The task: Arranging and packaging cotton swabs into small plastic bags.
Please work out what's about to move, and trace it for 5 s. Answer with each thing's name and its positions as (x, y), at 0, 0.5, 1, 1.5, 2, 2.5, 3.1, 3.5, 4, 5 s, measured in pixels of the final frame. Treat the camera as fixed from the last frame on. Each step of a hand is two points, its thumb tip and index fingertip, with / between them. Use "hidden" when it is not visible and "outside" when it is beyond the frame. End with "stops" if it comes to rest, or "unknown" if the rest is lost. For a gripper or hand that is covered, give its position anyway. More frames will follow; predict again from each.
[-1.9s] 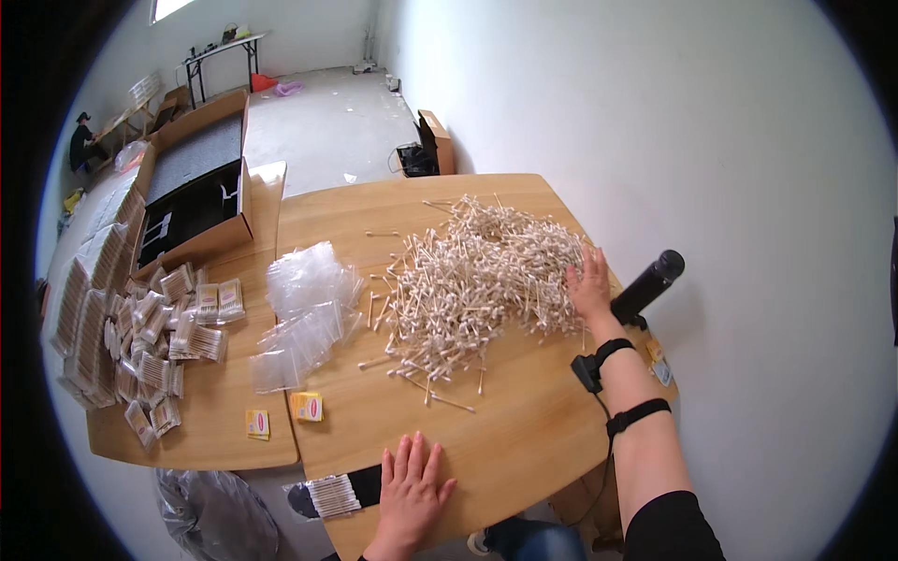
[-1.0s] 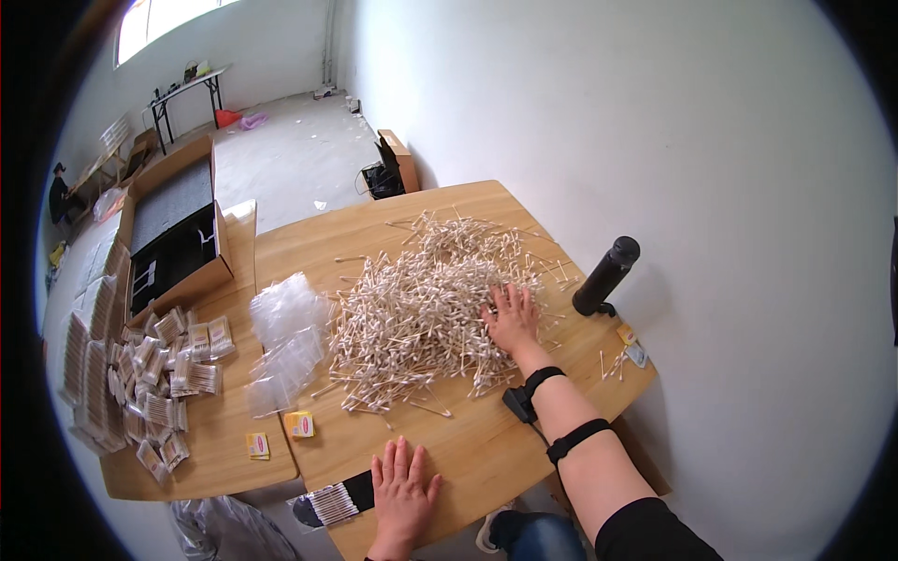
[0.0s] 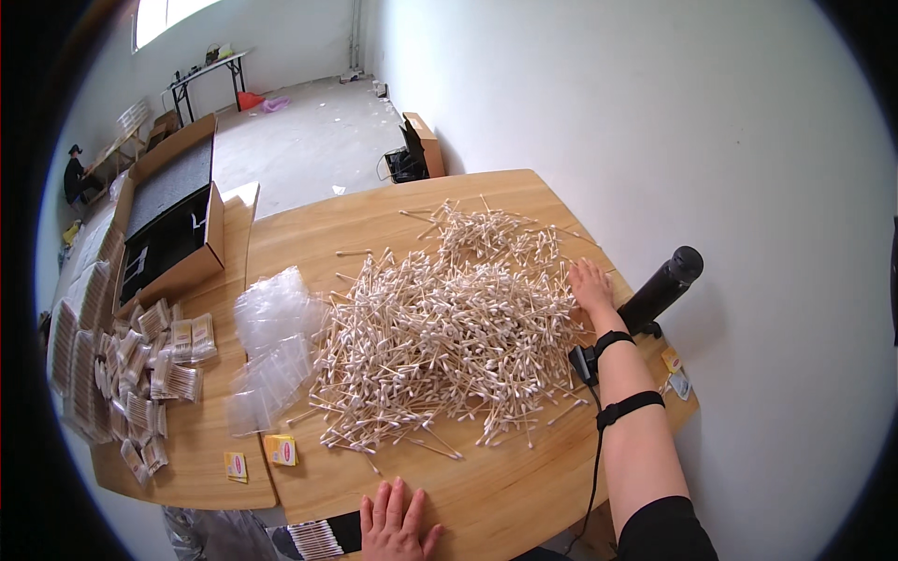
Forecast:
large pile of cotton swabs: (446, 331) (438, 335) (449, 345) (445, 352) (452, 343) (458, 346) (462, 340) (461, 346) (459, 345) (471, 339)
right hand: (571, 269)/(583, 261) (537, 301)/(533, 295) (570, 241)/(577, 226) (539, 253)/(537, 244) (534, 233)/(534, 236) (489, 207)/(499, 216) (478, 226)/(485, 228) (424, 207)/(428, 200) (431, 236)/(439, 246) (484, 225)/(492, 242)

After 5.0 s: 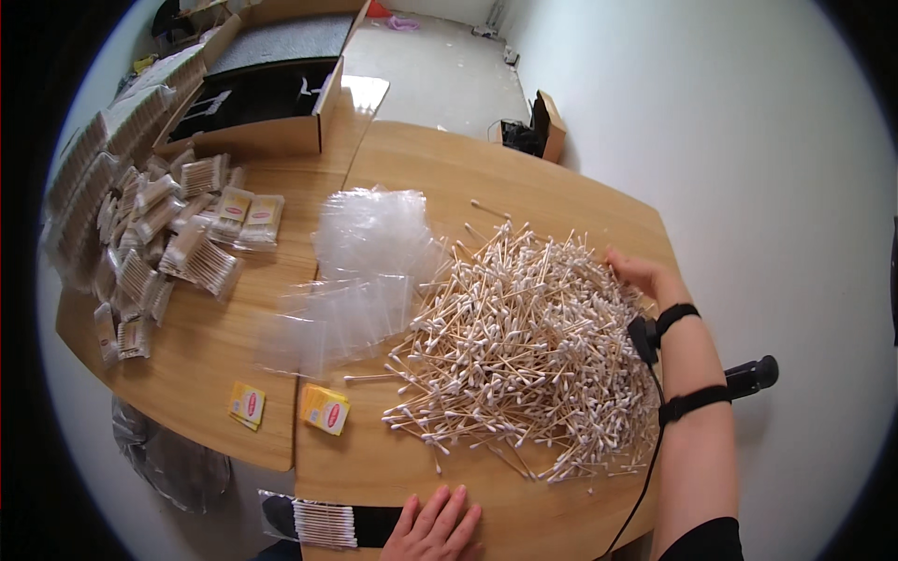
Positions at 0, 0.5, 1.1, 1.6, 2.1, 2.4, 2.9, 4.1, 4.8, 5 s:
large pile of cotton swabs: (530, 344) (512, 336) (535, 345) stops
small bunch of cotton swabs: hidden hidden hidden hidden (483, 491) (476, 508) (460, 530) stops
left hand: (476, 548)/(475, 508) (481, 536)/(480, 498) (478, 531)/(484, 500) (444, 506)/(450, 483) (436, 488)/(446, 466) (430, 491)/(435, 479) (419, 498)/(428, 496) (420, 509)/(435, 496) (424, 509)/(440, 502) (415, 496)/(435, 470)
right hand: (607, 247)/(600, 265) (478, 213)/(481, 203) (520, 454)/(522, 416) (507, 501)/(522, 487) (498, 484)/(502, 478) (495, 491)/(491, 489) (479, 504)/(473, 501) (488, 487)/(489, 477) (509, 467)/(509, 462) (505, 474)/(502, 466)

